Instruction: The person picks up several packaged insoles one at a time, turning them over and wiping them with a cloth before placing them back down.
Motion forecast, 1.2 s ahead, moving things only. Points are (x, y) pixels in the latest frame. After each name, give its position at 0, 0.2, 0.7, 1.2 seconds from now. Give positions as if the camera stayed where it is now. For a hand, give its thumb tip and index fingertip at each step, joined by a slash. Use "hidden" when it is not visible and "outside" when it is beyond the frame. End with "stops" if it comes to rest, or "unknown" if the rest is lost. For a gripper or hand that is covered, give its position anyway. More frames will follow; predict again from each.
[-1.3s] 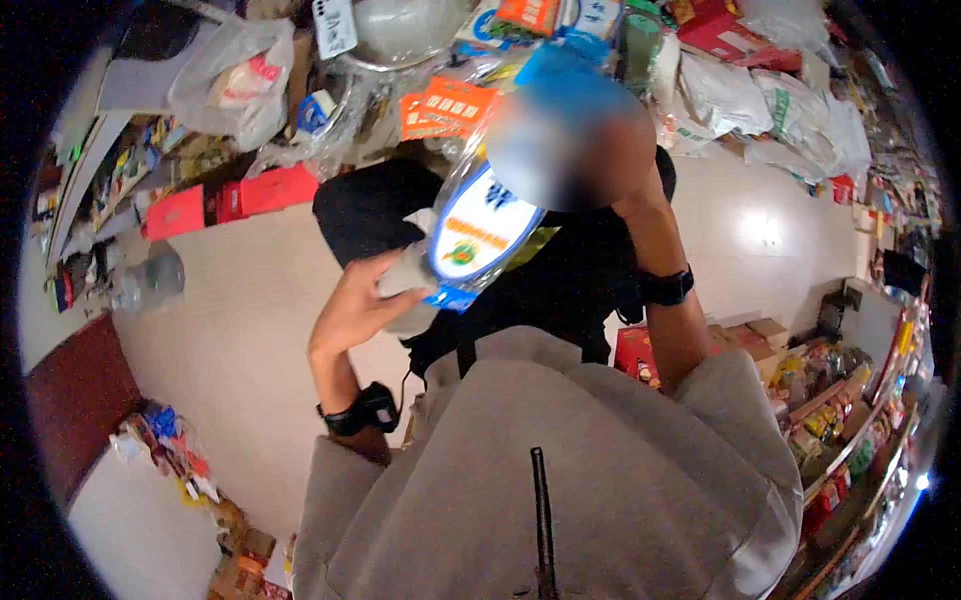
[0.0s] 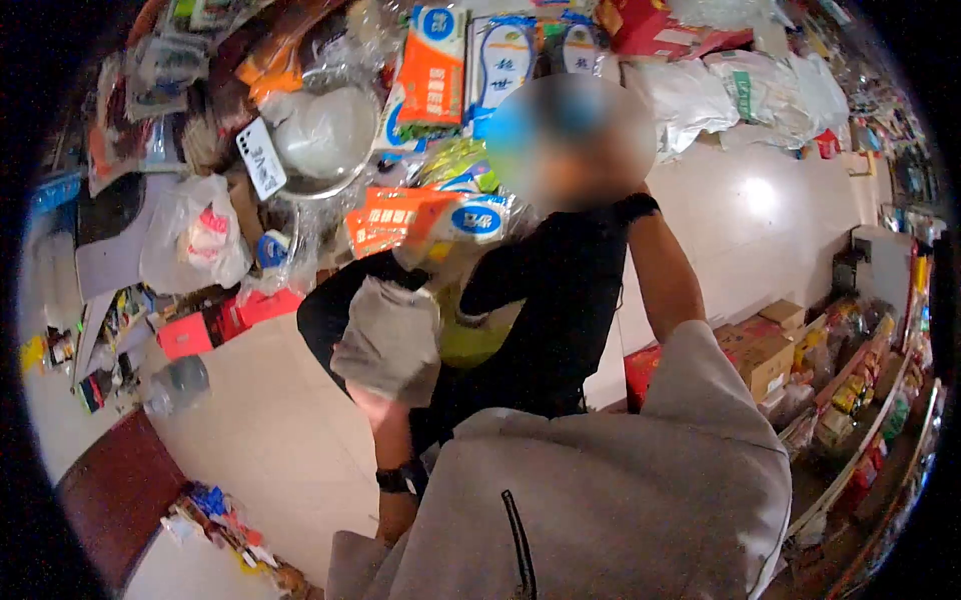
gray cloth: (389, 340) (389, 336) (360, 373) (335, 395)
orange packaged insoles: (438, 216) (438, 216) (438, 216) (398, 268)
left hand: (361, 340)/(374, 308) (360, 336)/(375, 306) (329, 374)/(347, 339) (304, 398)/(316, 364)
right hand: (585, 120)/(591, 111) (562, 147)/(558, 147) (481, 212)/(484, 192) (466, 271)/(457, 259)

